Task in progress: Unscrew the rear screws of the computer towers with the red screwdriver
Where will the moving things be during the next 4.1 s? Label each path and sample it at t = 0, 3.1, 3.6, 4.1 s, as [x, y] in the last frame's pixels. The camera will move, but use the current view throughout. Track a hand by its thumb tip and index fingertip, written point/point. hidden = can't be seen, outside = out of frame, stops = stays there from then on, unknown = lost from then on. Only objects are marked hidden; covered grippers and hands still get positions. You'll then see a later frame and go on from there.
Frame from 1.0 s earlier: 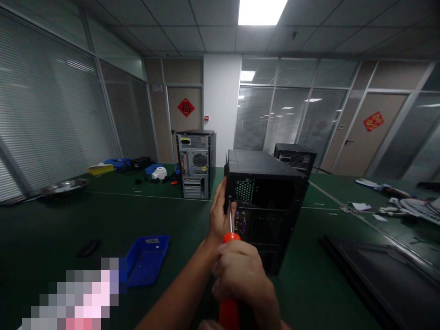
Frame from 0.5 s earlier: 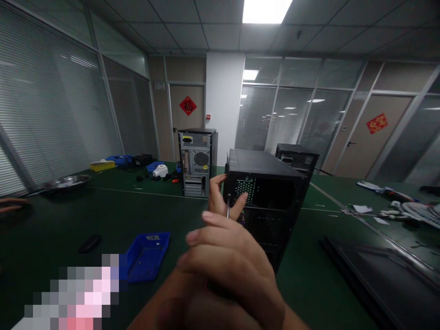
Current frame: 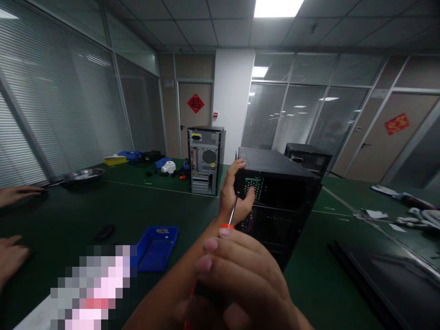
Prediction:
red and black screwdriver: [226, 231] [250, 238] [266, 302] outside
left hand: [251, 188]/[245, 165] [251, 191]/[243, 164] [199, 197]/[204, 175] [213, 272]/[219, 261]
right hand: [190, 297]/[203, 267] [251, 290]/[241, 290] [196, 316]/[200, 297] [278, 329]/[260, 317]

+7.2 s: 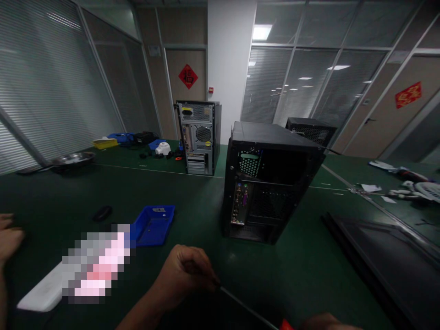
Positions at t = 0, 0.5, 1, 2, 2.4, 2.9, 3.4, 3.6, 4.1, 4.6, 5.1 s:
red and black screwdriver: hidden hidden [237, 291] [262, 273] [262, 274] [253, 278] [241, 276] [236, 276] [233, 273] [230, 271] [231, 279]
small screw: [219, 286] [220, 271] [220, 260] [219, 245] [219, 248] [217, 246] [229, 239] [227, 236] stops
left hand: [216, 291]/[206, 279] [218, 274]/[212, 264] [224, 253]/[236, 254] [217, 244]/[212, 231] [217, 250]/[212, 236] [216, 250]/[214, 233] [222, 239]/[220, 220] [225, 237]/[227, 225] [224, 234]/[227, 231] [224, 234]/[226, 234] [224, 236]/[229, 236]

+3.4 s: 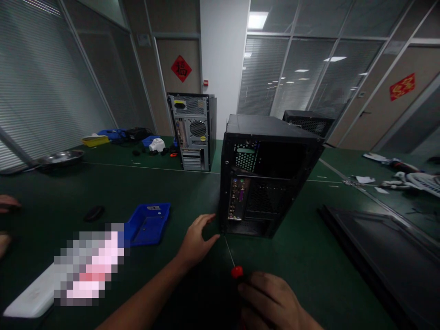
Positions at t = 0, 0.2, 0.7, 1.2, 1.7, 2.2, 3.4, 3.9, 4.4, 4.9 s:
red and black screwdriver: [238, 273] [233, 273] [229, 270] [227, 269] [227, 277] [225, 270] [226, 272] [219, 271] [222, 270] [217, 272]
left hand: [218, 235]/[216, 217] [222, 233]/[223, 221] [221, 230]/[224, 227] [220, 230]/[222, 230] [221, 232]/[226, 232] [220, 231]/[223, 232] [221, 231]/[223, 230] [220, 231]/[220, 231] [225, 248]/[225, 244] [219, 253]/[229, 246]
right hand: [250, 314]/[240, 297] [238, 314]/[232, 295] [234, 307]/[226, 305] [230, 308]/[220, 309] [228, 316]/[222, 298] [226, 304]/[220, 290] [226, 311]/[221, 302] [195, 329]/[198, 328] [208, 317]/[211, 312] [207, 321]/[203, 317]

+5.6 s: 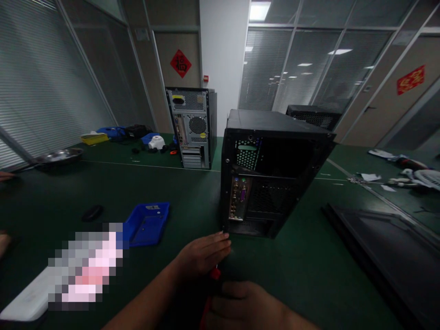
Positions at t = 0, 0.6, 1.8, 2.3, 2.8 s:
red and black screwdriver: [215, 274] [218, 273] [218, 274] [220, 282] [222, 274]
left hand: [221, 258]/[232, 251] [221, 256]/[231, 249] [223, 258]/[232, 249] [224, 263]/[230, 256] [216, 263]/[222, 257]
right hand: [212, 328]/[204, 327] outside/[203, 323] outside/[197, 311] [241, 252]/[277, 245] [238, 211]/[291, 195]

